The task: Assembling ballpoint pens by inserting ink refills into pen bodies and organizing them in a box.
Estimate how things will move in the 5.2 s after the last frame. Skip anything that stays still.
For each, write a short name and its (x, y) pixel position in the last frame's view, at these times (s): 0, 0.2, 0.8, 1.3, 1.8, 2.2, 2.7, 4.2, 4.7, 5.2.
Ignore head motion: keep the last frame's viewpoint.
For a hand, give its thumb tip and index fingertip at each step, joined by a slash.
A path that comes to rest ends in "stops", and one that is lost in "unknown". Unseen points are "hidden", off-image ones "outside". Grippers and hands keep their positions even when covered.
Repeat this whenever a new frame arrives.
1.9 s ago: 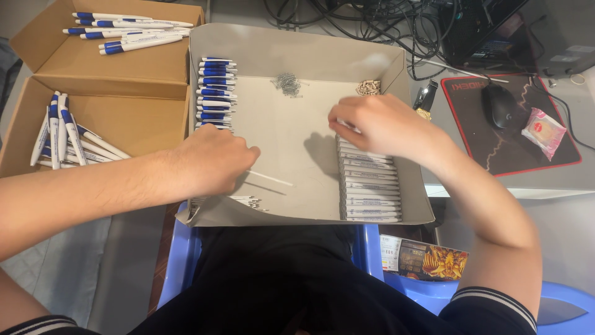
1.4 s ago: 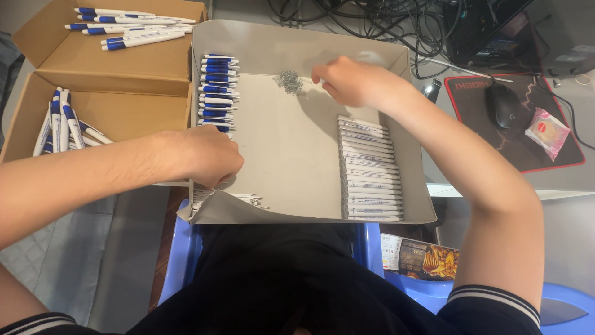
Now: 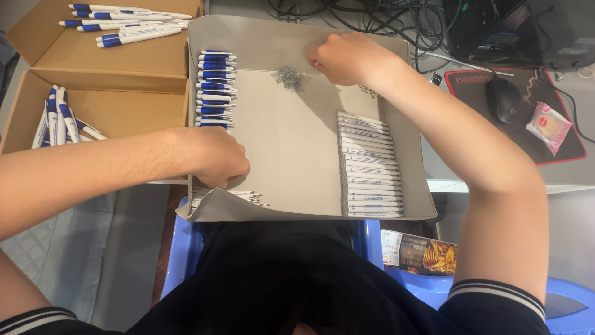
white ballpoint pen (barrel): (72, 128) (72, 128) (72, 128) (72, 128) (72, 128) (72, 128) (97, 150) (284, 124) (326, 153) (322, 152)
blue pen top with white clip: (65, 110) (65, 110) (65, 110) (65, 110) hidden hidden hidden hidden hidden (284, 152)
white and blue ballpoint pen: (91, 131) (91, 131) (91, 131) (91, 131) (91, 131) (91, 131) (121, 143) (129, 127) stops
empty white pen barrel: hidden (325, 71) (364, 138) (366, 147) hidden hidden hidden hidden hidden hidden
left hand: (220, 173)/(220, 181) (219, 169)/(220, 183) (220, 188)/(220, 188) (238, 156)/(236, 158) (119, 86)/(129, 90) (107, 124)/(119, 132) (90, 137)/(114, 145) (244, 133)/(271, 118) (297, 156)/(316, 150) (287, 168)/(301, 150)
right hand: (332, 59)/(327, 70) (334, 66)/(321, 75) (352, 130)/(349, 130) (356, 144)/(351, 143) (353, 152)/(349, 149) (354, 153)/(352, 149) (354, 149)/(351, 146) (356, 148)/(350, 141) (351, 160)/(351, 159) (353, 153)/(358, 164)

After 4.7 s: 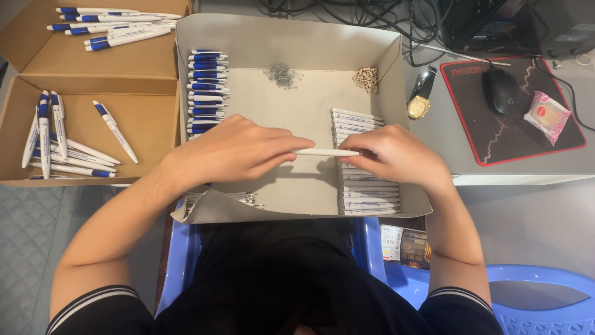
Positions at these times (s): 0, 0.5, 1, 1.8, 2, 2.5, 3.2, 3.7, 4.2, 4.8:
left hand: (289, 155)/(309, 148) (280, 168)/(294, 149) (279, 166)/(287, 153) (279, 162)/(290, 156) (279, 162)/(292, 155) (277, 163)/(290, 164) (277, 163)/(284, 148) (279, 162)/(284, 149) (280, 162)/(287, 150) (274, 162)/(284, 153)
right hand: (346, 157)/(347, 156) (347, 149)/(353, 161) (351, 145)/(356, 166) (351, 146)/(357, 166) (350, 147)/(359, 165) (349, 149)/(360, 164) (352, 144)/(364, 166) (352, 144)/(360, 164) (356, 154)/(357, 163) (348, 150)/(352, 162)

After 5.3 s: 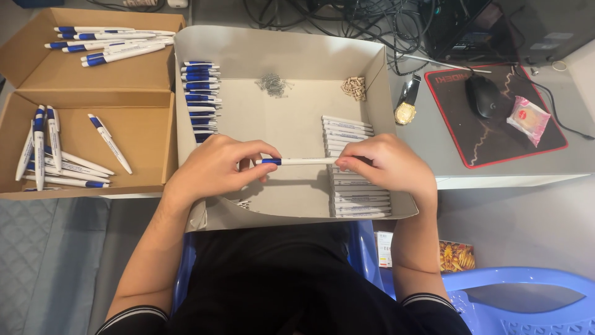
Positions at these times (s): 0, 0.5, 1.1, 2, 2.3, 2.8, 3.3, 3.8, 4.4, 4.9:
right hand: (339, 156)/(346, 168) (340, 157)/(344, 166) (341, 163)/(343, 161) (342, 154)/(345, 164) (342, 149)/(355, 170) (342, 152)/(348, 168) (344, 157)/(340, 161) (344, 161)/(339, 158) (345, 162)/(337, 153) (344, 161)/(337, 153)

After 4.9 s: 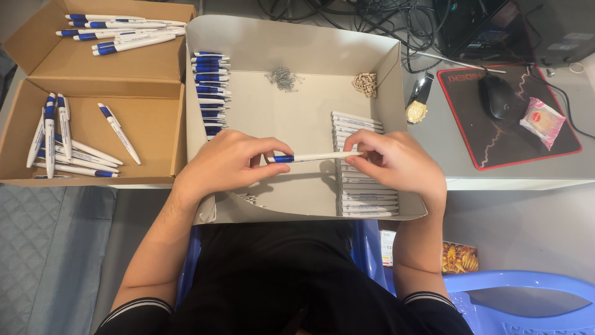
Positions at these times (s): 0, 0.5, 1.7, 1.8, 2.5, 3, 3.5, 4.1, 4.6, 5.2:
right hand: (354, 158)/(348, 149) (354, 146)/(360, 163) (354, 153)/(350, 154) (354, 154)/(351, 154) (354, 159)/(348, 150) (354, 160)/(348, 150) (354, 154)/(350, 152) (354, 147)/(358, 164) (354, 151)/(350, 156) (354, 159)/(350, 151)

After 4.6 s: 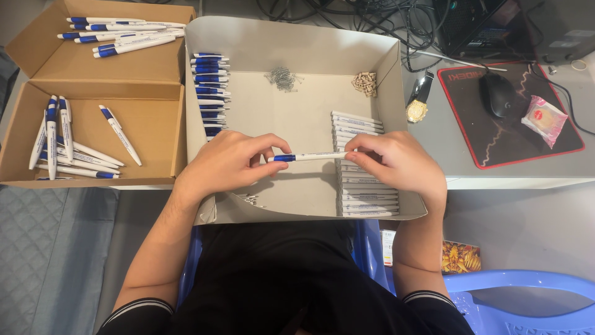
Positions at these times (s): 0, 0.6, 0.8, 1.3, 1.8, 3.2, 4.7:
left hand: (280, 166)/(284, 154) (279, 164)/(284, 156) (278, 163)/(284, 158) (278, 161)/(285, 161) (281, 171)/(289, 148) (277, 152)/(282, 162) (281, 160)/(283, 162)

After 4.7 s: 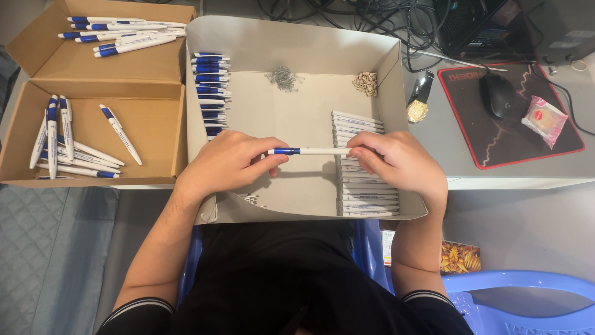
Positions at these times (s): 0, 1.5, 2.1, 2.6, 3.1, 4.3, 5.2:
white ballpoint pen (barrel): (322, 151) (335, 140) (334, 143) stops
blue pen top with white clip: (284, 151) (275, 108) (353, 47) (366, 64) (328, 54) (209, 50) (216, 60)
left hand: (281, 160)/(283, 161) (270, 111)/(285, 100) (348, 51)/(344, 64) (353, 61)/(349, 68) (321, 51)/(320, 50) (194, 49)/(206, 45) (183, 56)/(188, 64)

